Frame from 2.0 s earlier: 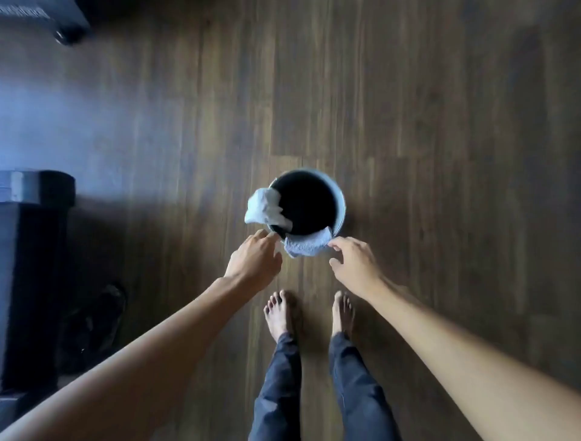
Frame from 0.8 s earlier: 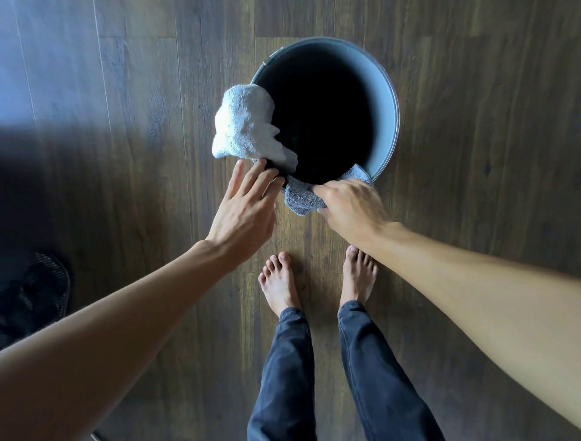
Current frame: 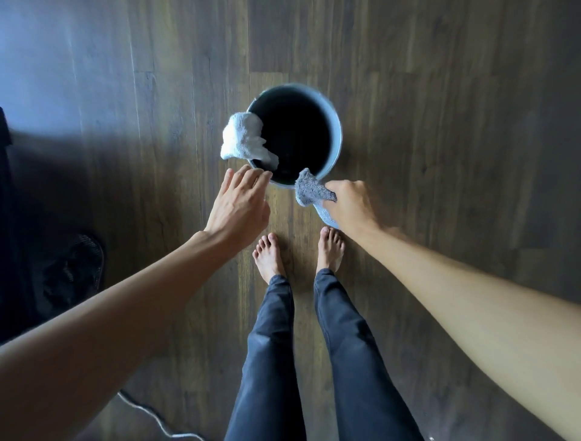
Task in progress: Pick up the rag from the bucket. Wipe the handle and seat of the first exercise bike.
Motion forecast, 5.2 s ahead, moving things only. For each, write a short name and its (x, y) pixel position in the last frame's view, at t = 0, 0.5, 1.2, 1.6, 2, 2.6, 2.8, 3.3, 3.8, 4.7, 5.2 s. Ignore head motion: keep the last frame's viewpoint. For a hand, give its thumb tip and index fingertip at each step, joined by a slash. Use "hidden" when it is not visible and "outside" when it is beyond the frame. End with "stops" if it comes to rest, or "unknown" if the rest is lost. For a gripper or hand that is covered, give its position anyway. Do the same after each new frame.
left hand: (261, 199)/(264, 170) outside unknown

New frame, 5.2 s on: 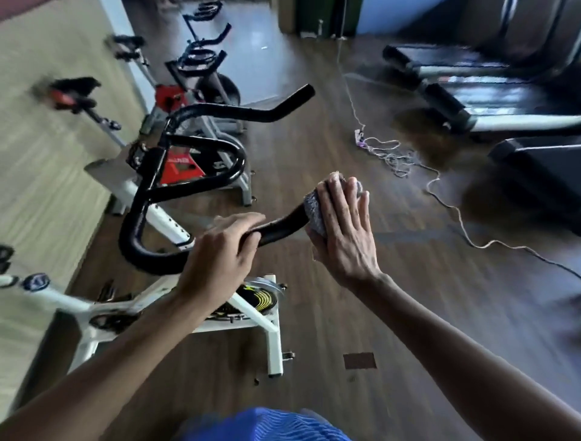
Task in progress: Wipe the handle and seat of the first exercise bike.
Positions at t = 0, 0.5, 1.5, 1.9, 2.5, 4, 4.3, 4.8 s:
grey-blue rag: (320, 206) (305, 222) (246, 250) (204, 264) (179, 271) (139, 265) (123, 259) (122, 235)
left hand: (256, 234)/(262, 217) (217, 264)/(209, 233) (180, 283)/(163, 246) (164, 286)/(149, 249) (201, 308)/(188, 267) (149, 282)/(151, 253) (133, 278)/(129, 247) (130, 252)/(122, 222)
right hand: (309, 221)/(324, 182) (304, 229)/(306, 200) (232, 260)/(251, 231) (188, 275)/(211, 243) (197, 291)/(206, 248) (174, 275)/(198, 246) (156, 279)/(189, 259) (141, 271)/(189, 263)

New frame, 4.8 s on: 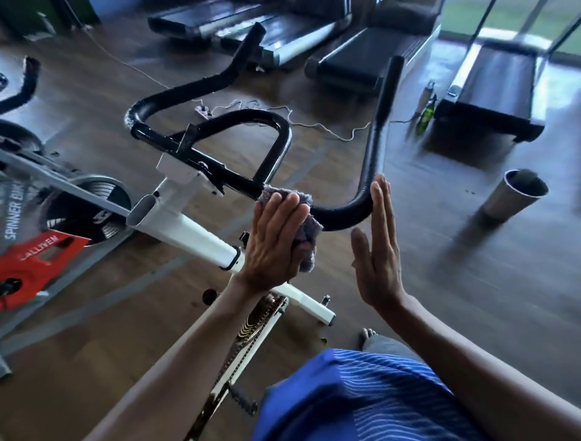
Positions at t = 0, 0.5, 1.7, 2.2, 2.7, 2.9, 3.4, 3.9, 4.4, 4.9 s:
grey-blue rag: (295, 221) (249, 197) (331, 200) (300, 206) (276, 211) (306, 212) (355, 196) (373, 155) (376, 133) (396, 65)
left hand: (307, 234)/(302, 198) (260, 207)/(250, 169) (311, 164)/(294, 161) (225, 203)/(234, 174) (237, 215)/(232, 176) (241, 219)/(233, 176) (329, 216)/(317, 198) (373, 201)/(348, 191) (393, 188)/(357, 167) (395, 172)/(355, 158)
right hand: (358, 221)/(375, 188) (354, 221)/(376, 188) (323, 147)/(294, 148) (266, 213)/(257, 160) (299, 229)/(278, 179) (331, 234)/(313, 189) (367, 193)/(345, 186) (375, 150)/(355, 155) (378, 130)/(363, 132) (392, 71)/(381, 66)

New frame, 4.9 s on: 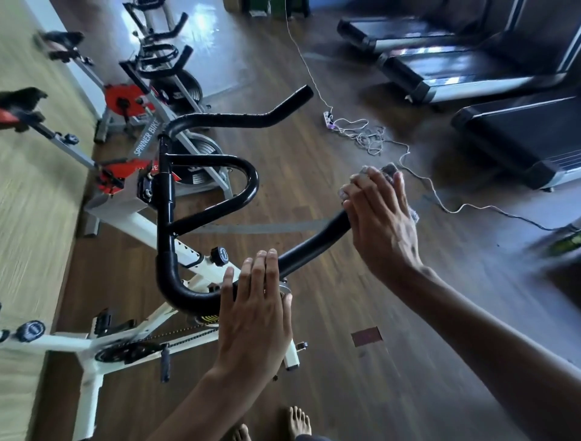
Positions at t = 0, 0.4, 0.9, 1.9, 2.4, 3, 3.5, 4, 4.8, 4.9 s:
grey-blue rag: (368, 191) (357, 192) (376, 233) (553, 285) (471, 178) (353, 150) (358, 177) (365, 194) (306, 259) (302, 261)
left hand: (283, 293)/(264, 255) (282, 293)/(265, 254) (331, 280)/(328, 249) (500, 246)/(503, 238) (425, 158)/(421, 153) (324, 148)/(312, 148) (383, 183)/(376, 181) (378, 174)/(372, 191) (383, 187)/(362, 202) (379, 203)/(355, 212)
right hand: (357, 195)/(354, 184) (353, 197)/(353, 182) (387, 206)/(381, 190) (567, 263)/(559, 252) (465, 155)/(454, 152) (332, 140)/(325, 141) (340, 171)/(334, 184) (359, 184)/(354, 201) (294, 248)/(288, 273) (291, 252)/(285, 274)

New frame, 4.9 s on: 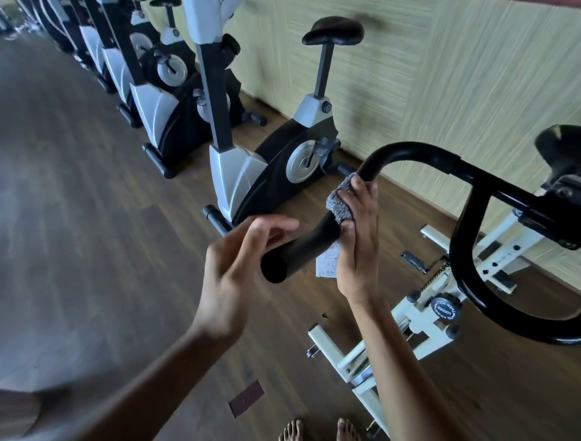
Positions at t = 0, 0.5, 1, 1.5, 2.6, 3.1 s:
grey-blue rag: (336, 223) (358, 193) (394, 160) (426, 157) (313, 315) (258, 260)
left hand: (269, 223)/(297, 223) (357, 210)/(358, 179) (371, 185)/(378, 150) (379, 177)/(390, 135) (298, 232)/(311, 249) (289, 240)/(301, 256)
right hand: (352, 219)/(344, 192) (373, 186)/(366, 163) (406, 157)/(418, 134) (430, 156)/(450, 138) (344, 320)/(382, 301) (268, 272)/(282, 269)

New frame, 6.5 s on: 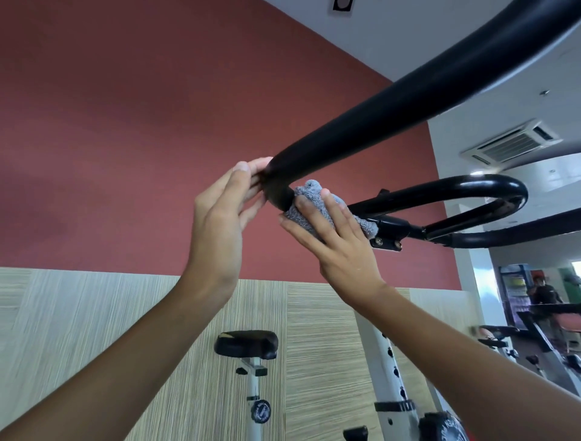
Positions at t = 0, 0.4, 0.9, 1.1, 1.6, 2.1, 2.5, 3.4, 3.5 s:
grey-blue rag: (322, 211) (337, 282) (450, 434) hidden hidden hidden outside outside outside
left hand: (242, 167)/(275, 160) (249, 235)/(262, 221) (255, 290)/(275, 288) unknown
right hand: (339, 242)/(288, 211) (335, 295)/(328, 238) (396, 398)/(350, 291) unknown

